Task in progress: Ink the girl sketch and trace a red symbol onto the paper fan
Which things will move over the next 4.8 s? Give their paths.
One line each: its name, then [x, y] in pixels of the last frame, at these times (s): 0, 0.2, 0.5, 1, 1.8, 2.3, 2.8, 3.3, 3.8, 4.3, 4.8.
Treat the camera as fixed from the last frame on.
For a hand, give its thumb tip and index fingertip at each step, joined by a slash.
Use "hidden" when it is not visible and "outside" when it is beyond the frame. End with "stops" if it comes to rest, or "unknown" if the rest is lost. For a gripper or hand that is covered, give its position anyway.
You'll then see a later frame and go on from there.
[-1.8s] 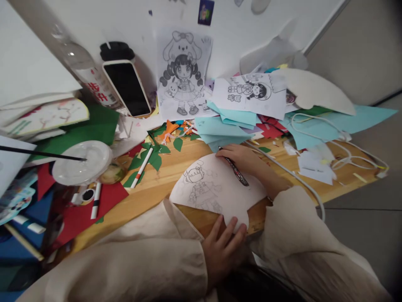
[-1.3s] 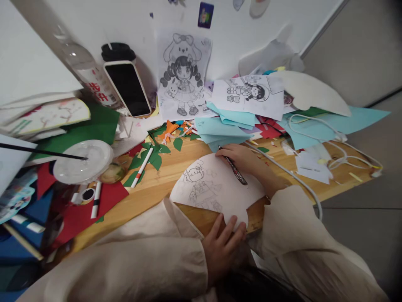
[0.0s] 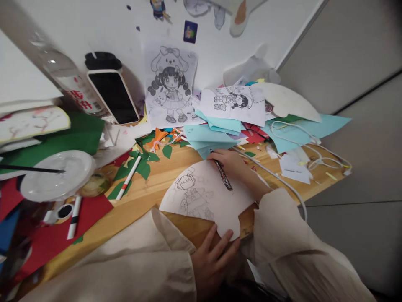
white paper fan with girl sketch: [209, 195] [208, 194] [207, 192] [207, 193] [205, 192] [206, 194] [207, 198] [212, 197] [212, 198] [210, 201] [207, 203]
black patterned pen: [222, 173] [223, 174] [224, 175] [224, 177] [222, 176] [224, 179] [224, 181] stops
left hand: [233, 267]/[237, 254] [225, 265]/[231, 254] [223, 264]/[232, 250] [221, 262]/[231, 250] [221, 257]/[229, 249] [225, 262]/[234, 249] [226, 259]/[233, 247] [225, 252]/[234, 245] [224, 255]/[234, 246] [225, 266]/[236, 255] [229, 257]/[228, 251]
right hand: [215, 160]/[209, 161] [215, 160]/[209, 161] [216, 161]/[209, 162] [216, 162]/[209, 163] [215, 161]/[207, 161] [215, 164]/[207, 167] [216, 166]/[207, 167] [219, 165]/[208, 169] [220, 166]/[207, 169] [216, 168]/[205, 171] [216, 169]/[206, 171]

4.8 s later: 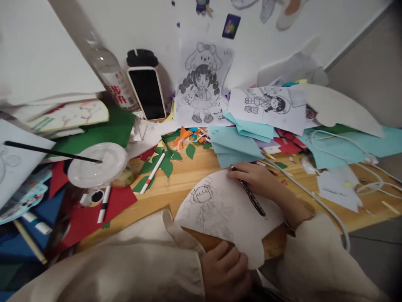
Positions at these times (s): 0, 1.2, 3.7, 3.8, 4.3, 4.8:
white paper fan with girl sketch: [228, 211] [241, 208] stops
black patterned pen: [249, 194] [242, 197] [242, 207] stops
left hand: [249, 276]/[248, 269] [247, 281]/[261, 260] stops
right hand: [241, 176]/[229, 177] [207, 198]/[221, 204] [208, 206]/[221, 211] [208, 206]/[221, 211] [206, 208]/[218, 212] [208, 211]/[218, 215]

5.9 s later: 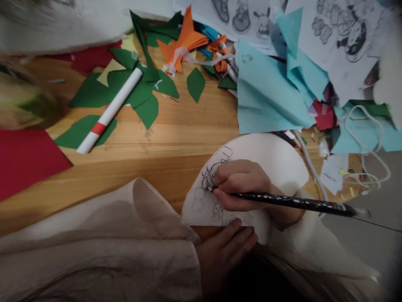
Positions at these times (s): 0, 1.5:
white paper fan with girl sketch: [242, 182] [242, 168]
left hand: [242, 264]/[255, 244] [229, 287]/[237, 261]

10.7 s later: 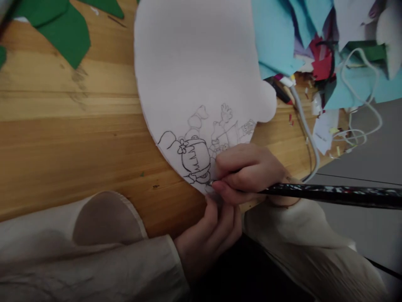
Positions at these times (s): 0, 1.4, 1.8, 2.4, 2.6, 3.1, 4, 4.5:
white paper fan with girl sketch: [200, 88] [199, 89] [198, 89] [198, 101] [197, 104] [209, 101] [213, 108] [213, 99]
black patterned pen: [314, 192] hidden hidden hidden [321, 206] [280, 210] [295, 199] [292, 185]
left hand: [227, 239]/[242, 209] [228, 238]/[242, 209] [229, 238]/[242, 209] [221, 224]/[230, 203] [218, 214]/[227, 198] [220, 206]/[229, 194] [222, 205]/[228, 195] [227, 218]/[234, 200]

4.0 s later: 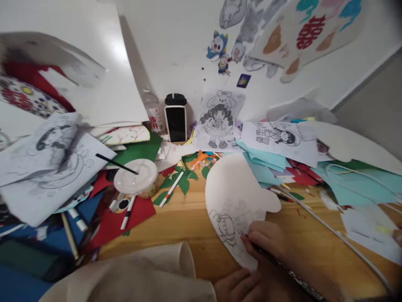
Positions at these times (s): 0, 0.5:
left hand: [260, 301]/[266, 291] outside/[267, 291]
right hand: [248, 233]/[258, 251] [246, 229]/[254, 241]

